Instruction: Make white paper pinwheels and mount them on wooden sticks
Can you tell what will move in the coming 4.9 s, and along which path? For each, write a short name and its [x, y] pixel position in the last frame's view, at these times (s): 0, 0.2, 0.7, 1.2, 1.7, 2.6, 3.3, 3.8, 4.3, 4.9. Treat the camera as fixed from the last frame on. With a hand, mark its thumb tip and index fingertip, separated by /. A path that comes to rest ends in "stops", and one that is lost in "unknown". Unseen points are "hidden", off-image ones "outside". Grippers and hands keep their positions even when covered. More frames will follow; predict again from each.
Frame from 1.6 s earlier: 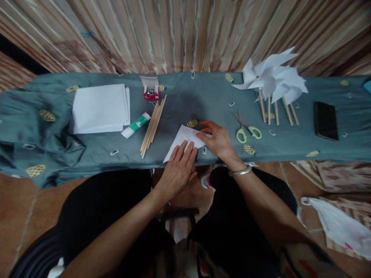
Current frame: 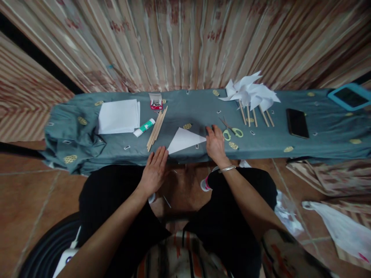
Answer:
white square sheet of paper: [184, 140] [184, 140] [184, 139] [191, 137] [187, 120] [162, 98] [158, 94] [166, 98] [158, 97] [157, 99]
green-handled scissors: [230, 129] [230, 129] [230, 129] [230, 129] [225, 126] [202, 124] [181, 145] [186, 136] [182, 142] [182, 140]
left hand: [166, 169]/[169, 151] [164, 170]/[164, 153] [166, 158]/[161, 146] [184, 142]/[181, 140] [185, 129]/[181, 129] [165, 114]/[161, 112] [165, 112]/[162, 109] [168, 110]/[165, 109] [165, 111]/[160, 112] [166, 111]/[162, 113]
right hand: [208, 136]/[206, 127] [210, 135]/[207, 127] [199, 139]/[197, 136] [211, 138]/[210, 137] [226, 133]/[231, 128] [204, 128]/[203, 125] [176, 151]/[175, 141] [181, 141]/[181, 135] [178, 147]/[174, 143] [179, 142]/[175, 139]

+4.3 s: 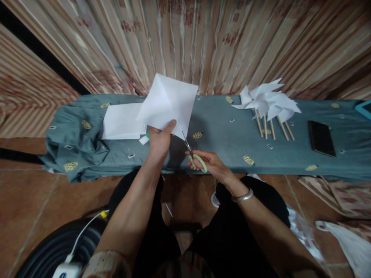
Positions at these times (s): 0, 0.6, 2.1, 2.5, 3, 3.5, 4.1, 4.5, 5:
white square sheet of paper: [170, 105] [170, 107] [169, 108] [171, 108] [172, 108] [173, 109] [175, 113] stops
left hand: [177, 120]/[171, 121] [178, 121]/[173, 121] [177, 122]/[174, 123] [178, 123]/[175, 124] [178, 122]/[176, 123] [179, 123]/[176, 125] [181, 126]/[178, 126] stops

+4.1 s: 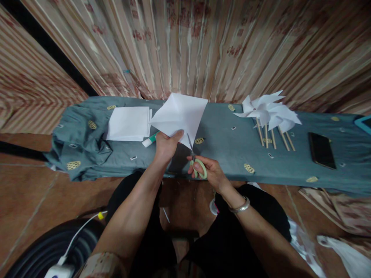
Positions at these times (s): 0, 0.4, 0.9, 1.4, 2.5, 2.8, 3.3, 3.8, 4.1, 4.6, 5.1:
white square sheet of paper: [180, 118] [181, 118] [182, 119] [184, 118] [186, 121] [188, 121] [189, 121] [189, 121] stops
left hand: [184, 131]/[181, 131] [186, 131]/[182, 131] [186, 131]/[182, 132] [187, 133]/[184, 132] [189, 134]/[186, 132] [189, 135]/[186, 134] [190, 135]/[186, 133] [191, 135]/[187, 132] stops

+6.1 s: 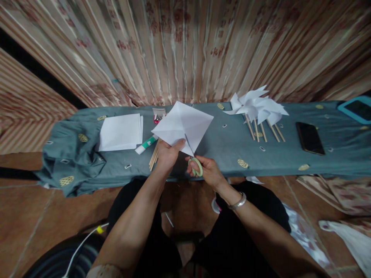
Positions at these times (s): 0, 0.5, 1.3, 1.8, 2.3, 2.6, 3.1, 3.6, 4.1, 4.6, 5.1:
white square sheet of paper: [183, 126] [182, 127] [177, 126] [174, 133] [203, 151] [216, 136] [200, 133] [175, 122] [178, 123] stops
green-handled scissors: [194, 159] [194, 159] [194, 165] [227, 155] [230, 152] [244, 145] [228, 143] [205, 172] [200, 170] stops
left hand: [185, 140]/[181, 138] [185, 140]/[181, 137] [181, 137]/[176, 136] [178, 142]/[174, 139] [193, 154]/[188, 149] [194, 143]/[180, 130] [191, 134]/[191, 130] [167, 127]/[163, 119] [168, 127]/[168, 121] stops
right hand: [189, 161]/[185, 162] [189, 162]/[186, 162] [191, 171]/[186, 170] [223, 160]/[217, 154] [218, 159]/[219, 150] [229, 147]/[231, 144] [213, 145]/[217, 145] [207, 183]/[193, 173] [199, 182]/[189, 174] stops

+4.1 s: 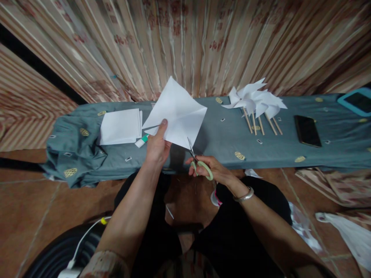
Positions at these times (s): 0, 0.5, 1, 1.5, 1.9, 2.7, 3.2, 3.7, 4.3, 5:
white square sheet of paper: [175, 115] [176, 116] [176, 116] [176, 117] [176, 116] [175, 116] [178, 119] [182, 120] [181, 120] [185, 123]
left hand: [166, 120]/[165, 114] [167, 121]/[165, 114] [167, 121]/[165, 113] [167, 120]/[165, 114] [167, 119]/[162, 113] [166, 120]/[163, 113] [170, 121]/[166, 116] [174, 122]/[171, 119] [174, 122]/[170, 118] [179, 124]/[174, 121]
right hand: [195, 171]/[186, 165] [195, 171]/[187, 166] [193, 172]/[187, 166] [192, 172]/[187, 166] [191, 172]/[187, 166] [190, 171]/[188, 167] [189, 171]/[188, 165] [191, 168]/[188, 163] stops

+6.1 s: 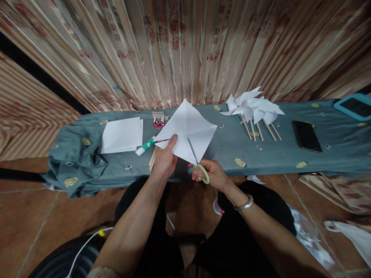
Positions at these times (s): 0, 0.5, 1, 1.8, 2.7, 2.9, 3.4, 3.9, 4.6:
white square sheet of paper: [186, 132] [186, 131] [184, 131] [191, 149] [198, 155] [203, 142] [189, 139] [182, 133] [168, 125]
green-handled scissors: [198, 164] [198, 165] [197, 167] [232, 145] [224, 147] [228, 141] [209, 140] [208, 137] [196, 163]
left hand: [178, 134]/[174, 130] [179, 134]/[173, 130] [177, 133]/[173, 129] [185, 146]/[181, 141] [193, 151]/[188, 149] [185, 142]/[192, 144] [201, 149]/[195, 143] [188, 144]/[176, 131] [174, 134]/[168, 132]
right hand: [189, 174]/[188, 169] [189, 175]/[189, 170] [188, 176]/[188, 171] [218, 152]/[221, 143] [211, 153]/[214, 146] [216, 144]/[218, 140] [199, 141]/[203, 137] [195, 139]/[198, 138] [187, 167]/[186, 163]

